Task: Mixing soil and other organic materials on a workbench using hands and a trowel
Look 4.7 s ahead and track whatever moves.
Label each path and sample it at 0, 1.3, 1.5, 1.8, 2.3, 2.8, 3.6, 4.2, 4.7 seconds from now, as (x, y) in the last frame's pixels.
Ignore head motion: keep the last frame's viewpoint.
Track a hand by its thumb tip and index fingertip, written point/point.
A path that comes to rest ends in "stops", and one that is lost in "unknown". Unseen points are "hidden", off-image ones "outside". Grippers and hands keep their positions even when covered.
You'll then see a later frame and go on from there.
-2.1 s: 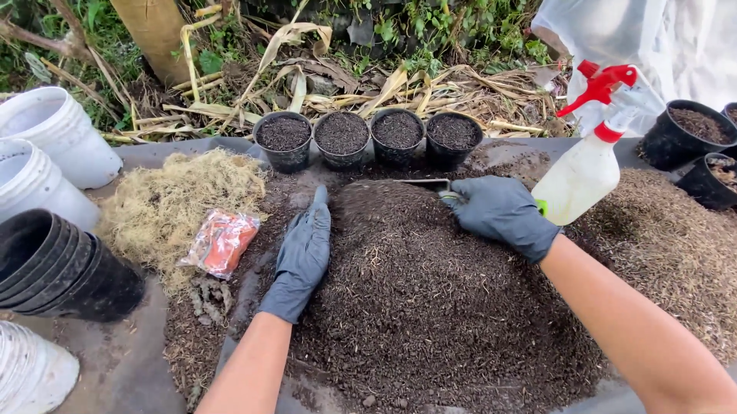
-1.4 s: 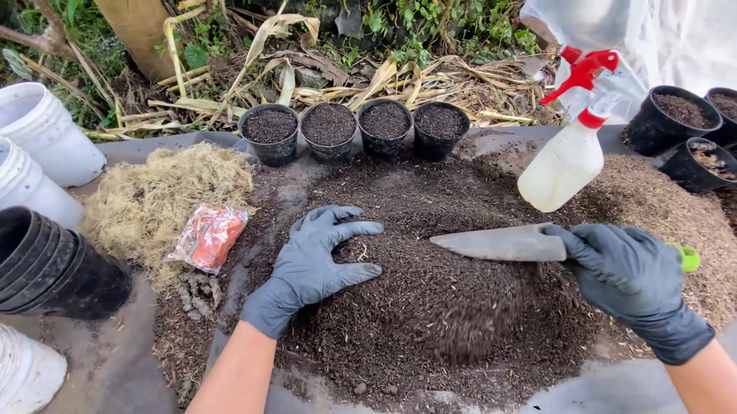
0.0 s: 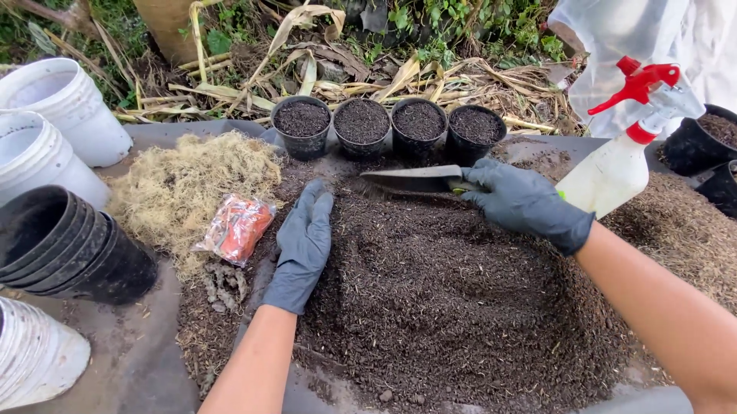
metal trowel with green-tipped handle: (451, 179) (539, 185) (530, 189) (557, 221) (572, 239) (552, 279) (543, 284) outside (529, 317)
pile of dark soil mix: (443, 293) (451, 295) (451, 292) (453, 298) (457, 298) (466, 312) (455, 307) (474, 295) (460, 296)
left hand: (329, 201)/(317, 181) (345, 215)/(352, 191) (349, 213)/(356, 193) (348, 216)/(357, 197) (396, 231)/(372, 206) (428, 263)/(425, 218) (375, 258)/(380, 222) (348, 249)/(355, 212) (308, 237)/(328, 203)
right hand: (460, 197)/(459, 175) (550, 202)/(542, 186) (534, 211)/(528, 192) (564, 239)/(557, 221) (572, 267)/(572, 261) (562, 299)/(563, 274) (547, 305)/(552, 289) outside/(552, 387) (523, 343)/(529, 319)

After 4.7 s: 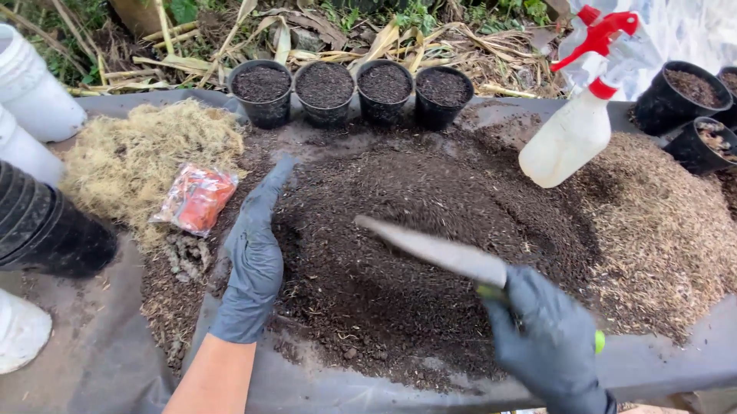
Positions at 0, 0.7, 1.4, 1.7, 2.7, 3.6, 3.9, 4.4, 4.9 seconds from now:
metal trowel with green-tipped handle: (489, 271) (543, 269) (535, 249) (628, 232) (531, 185) (551, 171) (493, 168) (436, 153) (483, 195)
left hand: (262, 199)/(285, 165) (273, 195)/(280, 168) (343, 227)/(307, 183) (308, 192)/(284, 148) (313, 198)/(302, 167) (332, 209)/(340, 171) (328, 177)/(327, 147) (321, 171)/(314, 144) (370, 215)/(357, 158)
right hand: (483, 297)/(490, 273) (528, 286)/(541, 272) (559, 255)/(532, 227) (613, 252)/(633, 237) (529, 211)/(536, 198) (561, 187)/(563, 179) (501, 189)/(502, 192) (444, 166)/(449, 172) (512, 190)/(482, 170)

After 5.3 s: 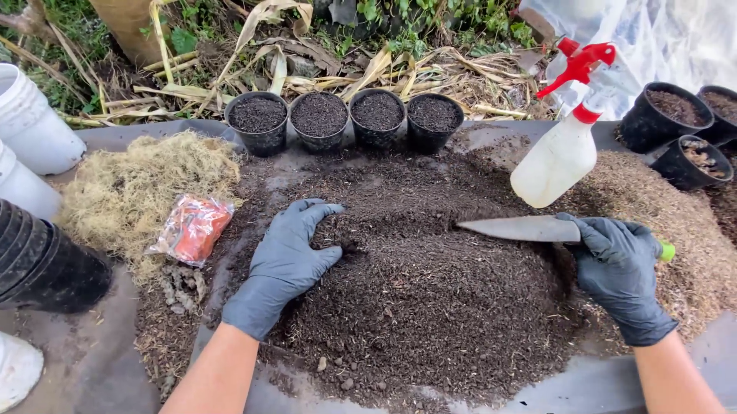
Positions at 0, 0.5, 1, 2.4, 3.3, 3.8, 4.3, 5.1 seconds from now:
metal trowel with green-tipped handle: (564, 231) (565, 216) stops
pile of dark soil mix: (420, 287) (423, 287) (418, 286) (405, 276) (394, 282) (410, 268) (404, 276) (409, 272)
left hand: (339, 251)/(341, 207) (363, 318)/(332, 188) (406, 249)/(408, 214) (342, 203)/(337, 183) (322, 192)/(332, 186) (329, 201)/(335, 185) (335, 201)/(335, 187) (358, 278)/(328, 183)
right hand: (572, 238)/(562, 219) (489, 301)/(509, 216) (421, 249)/(402, 219) (417, 237)/(421, 175) (449, 242)/(438, 227) (446, 372)/(388, 366) (447, 232)/(435, 191) (471, 234)/(489, 192)

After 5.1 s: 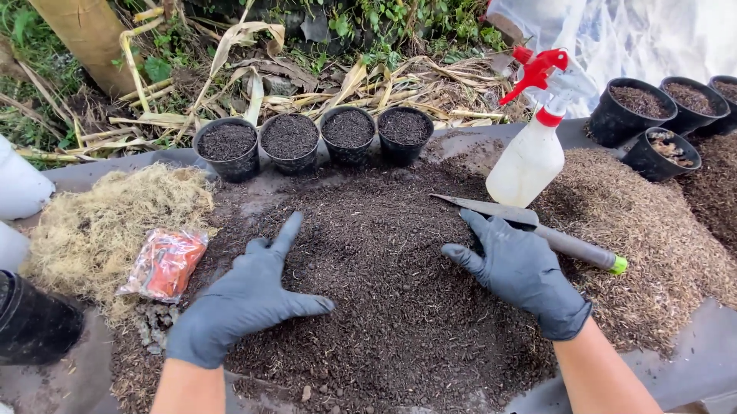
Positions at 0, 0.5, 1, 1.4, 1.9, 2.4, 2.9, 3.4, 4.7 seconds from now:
metal trowel with green-tipped handle: (531, 223) (531, 223) (531, 223) (531, 223) (531, 223) (531, 223) (524, 229) (529, 229) (398, 257)
pile of dark soil mix: (386, 293) (391, 298) (389, 294) (391, 298) (385, 303) (390, 304) (387, 290) (396, 294) (372, 319)
left hand: (332, 305)/(297, 210) (360, 304)/(347, 215) (331, 251)/(324, 203) (349, 330)/(343, 224) (319, 283)/(290, 215) (328, 330)/(277, 247) (300, 196)/(301, 187) (284, 261)/(304, 238) (290, 263)/(301, 214)
right hand: (446, 249)/(462, 204) (409, 274)/(439, 206) (422, 250)/(421, 193) (439, 323)/(427, 215) (470, 241)/(442, 213) (486, 224)/(474, 202) (489, 224)/(484, 197) (526, 242)/(533, 241) (458, 233)/(427, 221)

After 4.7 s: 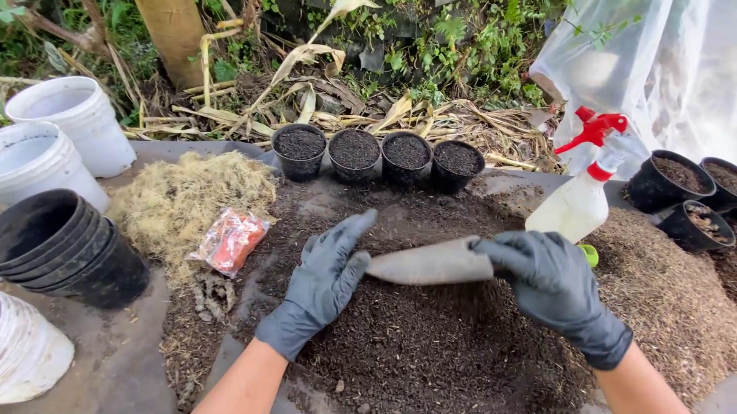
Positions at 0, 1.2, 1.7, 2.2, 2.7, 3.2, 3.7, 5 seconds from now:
metal trowel with green-tipped handle: (478, 260) (537, 383) (492, 328) (405, 345) (632, 328) (600, 315) (566, 262) (553, 336)
pile of dark soil mix: (420, 322) (442, 301) (445, 301) (441, 299) (437, 314) (440, 309) (429, 317) (427, 309)
left hand: (363, 254)/(371, 214) (342, 234)/(343, 211) (335, 232)/(357, 225) (311, 218)/(346, 219) (363, 252)/(342, 203) (362, 252)/(340, 208) (355, 248)/(338, 209) (341, 239)/(334, 213)
right hand: (506, 259)/(482, 241) (503, 379)/(477, 350) (521, 353)/(499, 315) (422, 363)/(425, 331) (625, 356)/(640, 337) (575, 335)/(575, 347) (535, 291)/(542, 278) (557, 364)/(555, 333)

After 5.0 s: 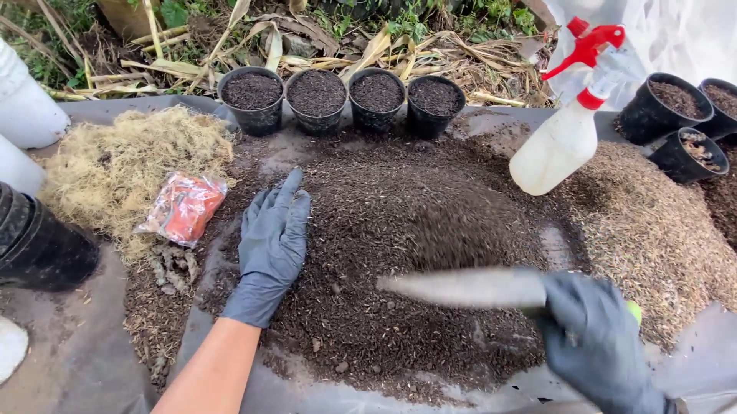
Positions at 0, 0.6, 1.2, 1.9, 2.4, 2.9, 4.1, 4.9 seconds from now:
metal trowel with green-tipped handle: (527, 290) (470, 282) (507, 221) (515, 171) (514, 179) (526, 184) (451, 156) (530, 227)
pile of dark soil mix: (403, 265) (399, 260) (413, 267) (421, 266) (405, 264) (400, 247) (403, 256) (416, 268)
left hand: (304, 199)/(297, 170) (292, 194)/(292, 170) (351, 249)/(349, 204) (313, 217)/(318, 175) (300, 170)/(319, 159) (348, 154)/(354, 141) (303, 190)/(289, 166) (346, 239)/(339, 204)
right hand: (536, 309)/(535, 279) (497, 294)/(477, 260) (544, 227)/(505, 202) (535, 192)/(528, 175) (515, 208)/(518, 182) (533, 206)/(534, 195) (460, 174)/(458, 183) (567, 235)/(529, 211)

